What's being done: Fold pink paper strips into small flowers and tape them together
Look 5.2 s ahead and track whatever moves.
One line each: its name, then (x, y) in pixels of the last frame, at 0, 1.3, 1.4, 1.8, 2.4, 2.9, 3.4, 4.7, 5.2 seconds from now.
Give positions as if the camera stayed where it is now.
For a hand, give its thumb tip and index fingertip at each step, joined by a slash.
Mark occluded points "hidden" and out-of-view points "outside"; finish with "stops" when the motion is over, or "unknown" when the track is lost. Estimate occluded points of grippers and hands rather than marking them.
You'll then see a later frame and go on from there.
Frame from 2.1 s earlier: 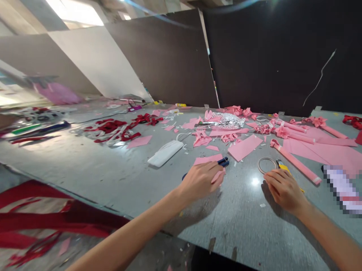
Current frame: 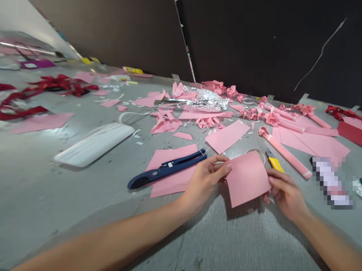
small pink paper sheet: (247, 178) (249, 190) (249, 189) (250, 186) (250, 185) (251, 185) (253, 193) (242, 195) (256, 196)
left hand: (236, 165)/(230, 165) (250, 195)/(248, 198) (249, 193)/(247, 197) (249, 192)/(247, 192) (250, 190)/(249, 192) (247, 189)/(250, 191) (246, 195)/(249, 201) (238, 187)/(237, 201) (252, 225)/(255, 199)
right hand: (270, 176)/(264, 184) (248, 193)/(248, 176) (247, 194)/(245, 181) (243, 200)/(245, 198) (243, 197)/(245, 194) (243, 198)/(245, 196) (245, 199)/(248, 209) (265, 182)/(258, 193) (255, 212)/(246, 200)

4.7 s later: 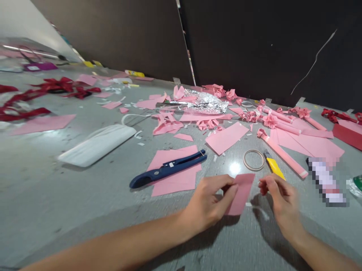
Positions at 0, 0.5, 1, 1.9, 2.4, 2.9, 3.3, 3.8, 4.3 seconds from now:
small pink paper sheet: (240, 193) (253, 193) (251, 195) (254, 201) (250, 191) (252, 208) (252, 208) (246, 213) (245, 211)
left hand: (236, 185)/(236, 199) (250, 221)/(252, 197) (245, 187)/(241, 199) (248, 194)/(235, 205) (244, 180)/(241, 187) (250, 197)/(248, 203) (248, 194)/(247, 205) (248, 195)/(245, 206) (243, 190)/(237, 201)
right hand: (262, 181)/(256, 191) (252, 209)/(244, 198) (260, 191)/(262, 212) (271, 177)/(266, 171) (252, 190)/(249, 197) (251, 195)/(246, 205) (249, 196)/(246, 205) (253, 190)/(255, 211) (249, 191)/(257, 215)

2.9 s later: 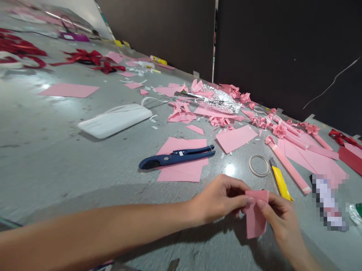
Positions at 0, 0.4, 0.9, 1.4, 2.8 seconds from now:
small pink paper sheet: (256, 213) (256, 213) (249, 218) (248, 215) (251, 204)
left hand: (257, 202)/(252, 208) (255, 198)/(251, 209) (253, 199)/(248, 210) (249, 193)/(240, 204) (250, 192)/(246, 200)
right hand: (257, 200)/(249, 209) (255, 201)/(248, 209) (260, 195)/(257, 217) (257, 195)/(259, 222) (252, 201)/(256, 219)

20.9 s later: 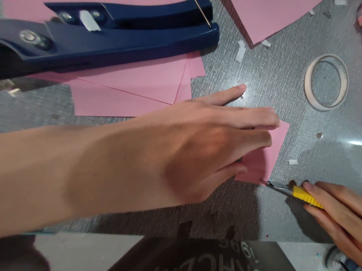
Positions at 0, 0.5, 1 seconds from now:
left hand: (240, 156)/(275, 157) (243, 157)/(272, 159) (248, 160)/(273, 158)

